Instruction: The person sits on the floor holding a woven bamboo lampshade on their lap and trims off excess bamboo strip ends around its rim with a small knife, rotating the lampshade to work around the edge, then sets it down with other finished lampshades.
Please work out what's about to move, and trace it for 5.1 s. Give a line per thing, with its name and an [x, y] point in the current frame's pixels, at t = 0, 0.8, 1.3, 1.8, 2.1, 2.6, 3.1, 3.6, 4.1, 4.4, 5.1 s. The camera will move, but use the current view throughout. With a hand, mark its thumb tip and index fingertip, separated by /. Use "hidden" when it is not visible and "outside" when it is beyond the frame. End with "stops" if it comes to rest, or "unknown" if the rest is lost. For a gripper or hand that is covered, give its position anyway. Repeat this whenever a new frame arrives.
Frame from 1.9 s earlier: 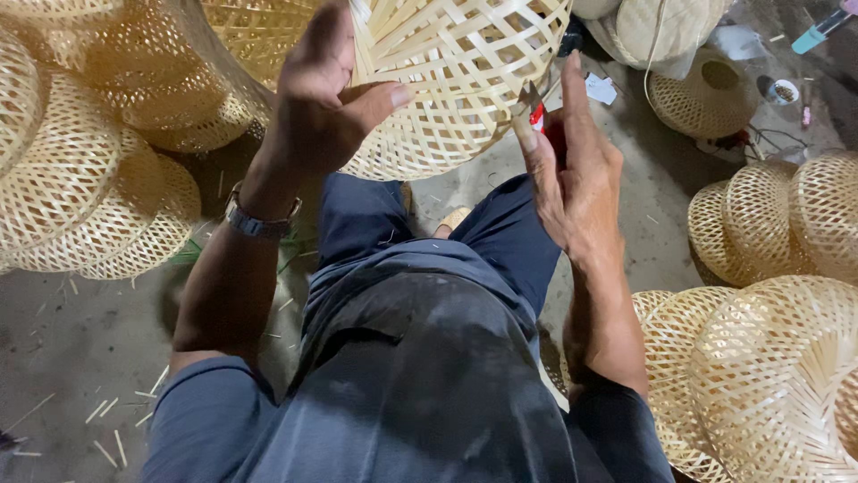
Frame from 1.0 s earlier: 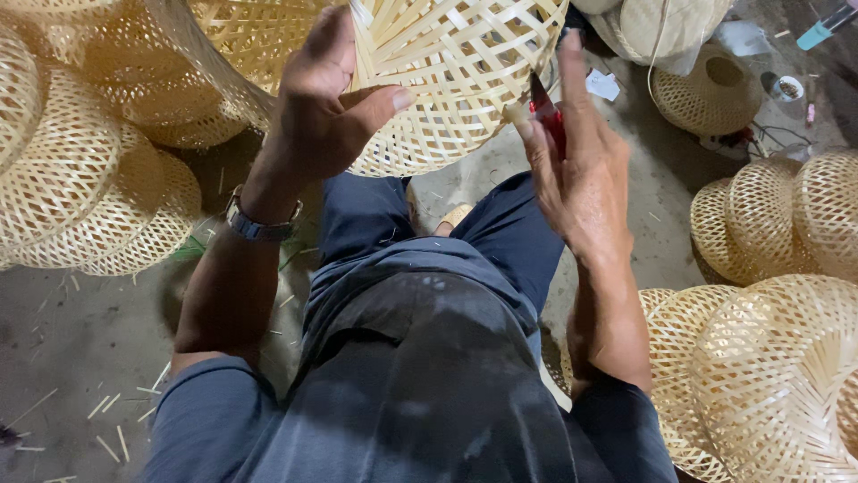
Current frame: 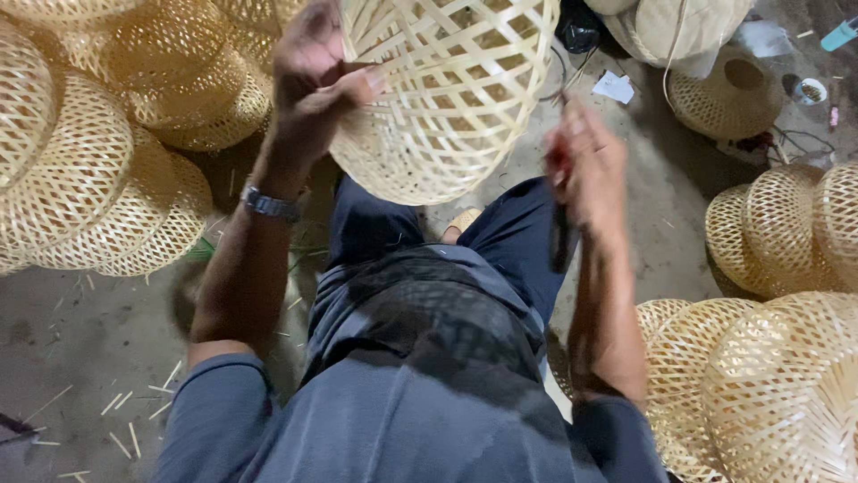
woven bamboo lampshade: [436, 74] [435, 57] [431, 64] [424, 78] [429, 80] [433, 80] [426, 88] [426, 83] [422, 67] [415, 69] [399, 51]
small knife with red band: [558, 181] [530, 130] [545, 123] [559, 116] [516, 150] [505, 146] [518, 171] [528, 194] [521, 182] [537, 190] [524, 182]
left hand: [375, 73]/[383, 42] [373, 25]/outside [385, 34]/outside [350, 16]/[362, 22] [345, 19]/[365, 21] [350, 24]/[362, 17] [341, 21]/[371, 13] [331, 17]/[353, 11] [348, 33]/[336, 43] [351, 50]/[337, 32] [374, 91]/[327, 64]
right hand: [572, 123]/[566, 96] [522, 138]/[577, 68] [499, 131]/[532, 65] [541, 128]/[572, 68] [506, 165]/[554, 80] [488, 162]/[544, 65] [546, 118]/[551, 75] [524, 143]/[530, 88] [510, 128]/[520, 75] [540, 120]/[545, 75] [538, 120]/[530, 65]

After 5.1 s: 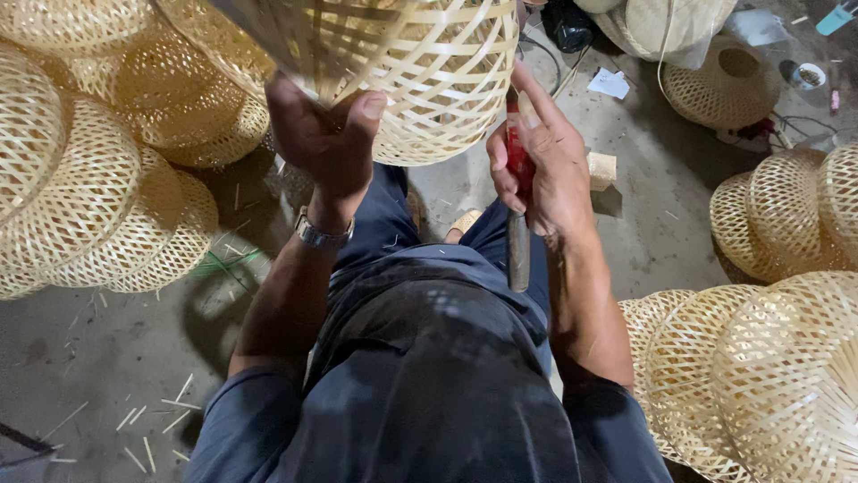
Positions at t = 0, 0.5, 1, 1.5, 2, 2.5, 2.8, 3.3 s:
woven bamboo lampshade: [389, 54] [368, 44] [332, 48] [390, 70] [383, 80] [385, 83] [379, 106] [392, 119]
small knife with red band: [517, 174] [518, 179] [635, 141] [537, 148] [485, 132] [497, 132] [504, 139] [499, 152]
left hand: [367, 94]/[321, 71] [406, 111]/[362, 116] [406, 96]/[347, 72] [291, 17]/[331, 13] [286, 32]/[321, 22] [303, 39]/[325, 39] [311, 48]/[332, 47] [352, 71]/[363, 55]
right hand: [527, 113]/[517, 60] [518, 118]/[512, 79] [667, 88]/[684, 41] [507, 129]/[509, 115] [450, 108]/[445, 80] [460, 108]/[462, 70] [465, 122]/[463, 88] [473, 145]/[448, 116]

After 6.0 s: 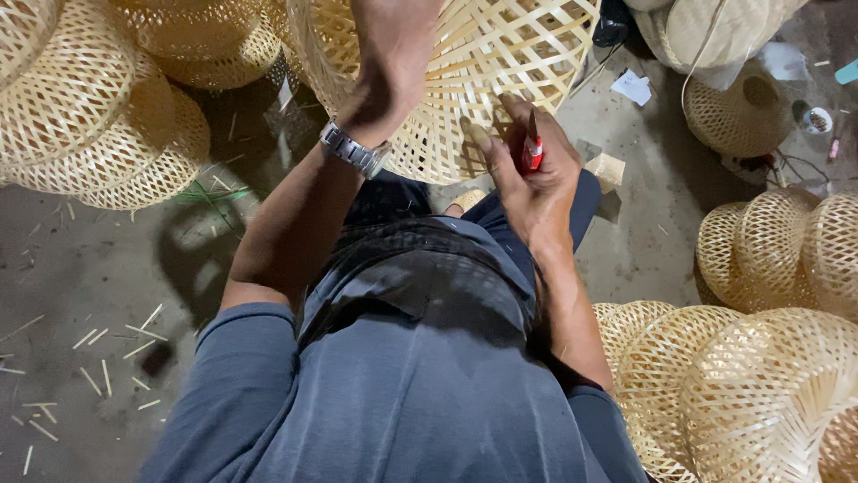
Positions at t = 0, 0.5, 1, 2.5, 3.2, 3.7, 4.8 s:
woven bamboo lampshade: [449, 60] [449, 58] [449, 54] [456, 74] [465, 71] [467, 58] [460, 25]
small knife with red band: [532, 154] [575, 168] [566, 136] [565, 144] [565, 162] hidden [559, 148]
right hand: [485, 141]/[505, 107] [538, 147]/[558, 109] [553, 110]/[565, 87] [492, 149]/[532, 100] [511, 147]/[537, 124] [584, 142]/[573, 96] [510, 125]/[542, 102]

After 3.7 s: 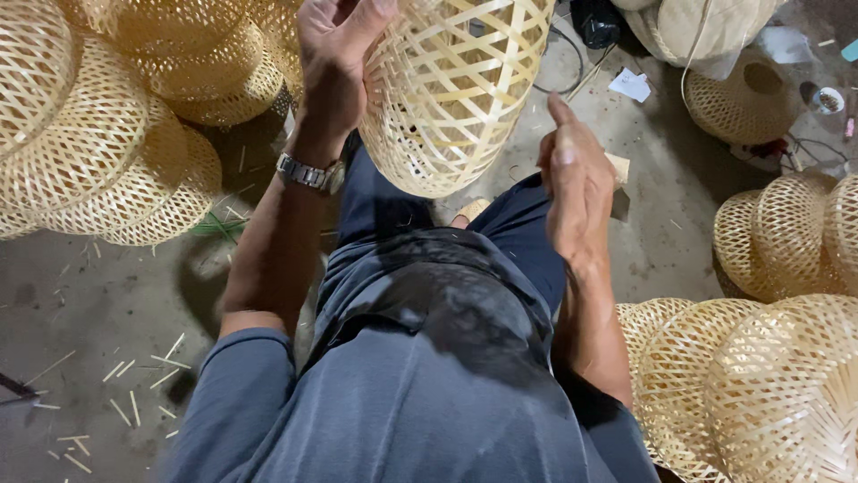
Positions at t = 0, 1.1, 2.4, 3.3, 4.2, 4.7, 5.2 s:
woven bamboo lampshade: [449, 74] [440, 44] [427, 44] [440, 30] [384, 49] [366, 54] [368, 67]
small knife with red band: hidden [548, 152] [537, 161] [518, 166] [525, 122] [510, 103] [515, 109]
left hand: [378, 2]/outside [416, 25]/outside [409, 28]/[412, 3] [429, 40]/outside [436, 20]/outside [446, 43]/[376, 7] [423, 35]/outside
right hand: [570, 144]/[558, 100] [498, 134]/[526, 109] [513, 127]/[511, 103] [502, 148]/[509, 152] [519, 122]/[538, 86] [498, 108]/[542, 48] [551, 100]/[567, 62]

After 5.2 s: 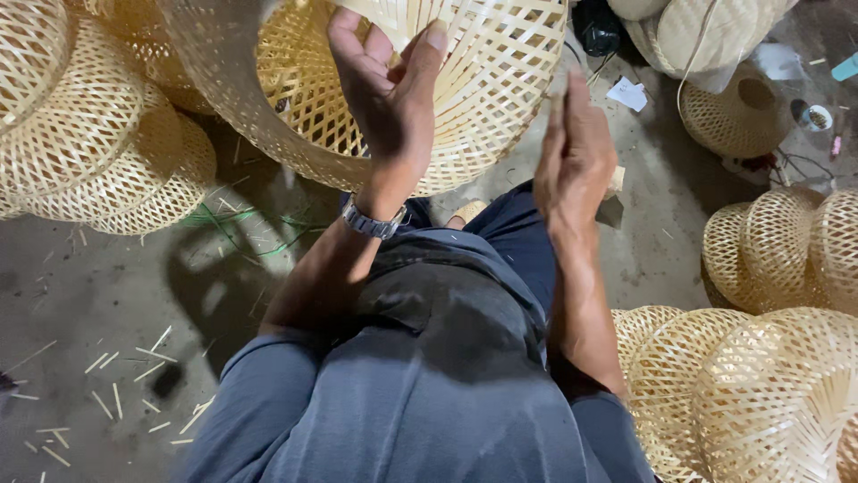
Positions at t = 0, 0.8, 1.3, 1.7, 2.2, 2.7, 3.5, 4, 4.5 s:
woven bamboo lampshade: [375, 64] [378, 68] [391, 81] [406, 86] [398, 74] [375, 67] [389, 85] [428, 24] [525, 39]
small knife with red band: [521, 113] [528, 121] hidden hidden hidden hidden [537, 207] [505, 248] [494, 226]
left hand: [432, 35]/outside [422, 47]/[374, 14] [428, 42]/[384, 5] [428, 40]/[395, 10] [429, 48]/[401, 11] [443, 67]/[411, 32] outside/[401, 21] [488, 46]/[495, 12] [521, 132]/[546, 99]
right hand: [555, 106]/[574, 70] [524, 127]/[577, 75] [526, 119]/[537, 73] [648, 108]/[673, 75] [570, 141]/[618, 99] [487, 131]/[511, 77] [553, 149]/[549, 138] [483, 158]/[452, 174] [510, 117]/[457, 116]

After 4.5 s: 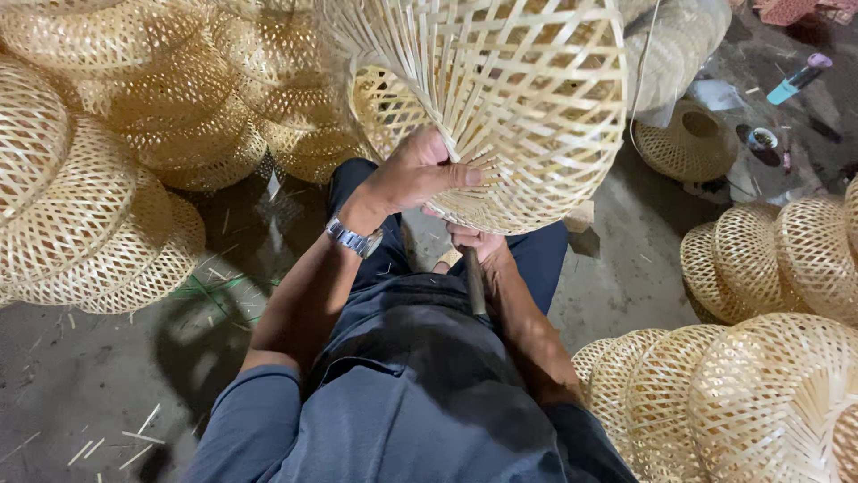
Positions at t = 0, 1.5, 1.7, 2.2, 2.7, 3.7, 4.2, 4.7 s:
woven bamboo lampshade: [472, 101] [416, 154] [414, 151] [414, 152] [403, 164] stops
small knife with red band: [471, 266] [521, 207] [521, 209] [519, 233] [528, 233] [527, 233] [525, 224] [524, 238]
left hand: [477, 178]/[497, 148] [267, 170]/[281, 153] [283, 163]/[234, 143] [466, 195]/[376, 131] [480, 248]/[411, 179] [457, 228]/[401, 174] [337, 199]/[316, 183] [452, 210]/[376, 167]
right hand: [471, 166]/[424, 170] [500, 179]/[500, 175] [499, 185]/[503, 172] [489, 218]/[509, 190] [502, 223]/[513, 194] [494, 225]/[507, 195] [494, 218]/[507, 185] [483, 228]/[513, 187]

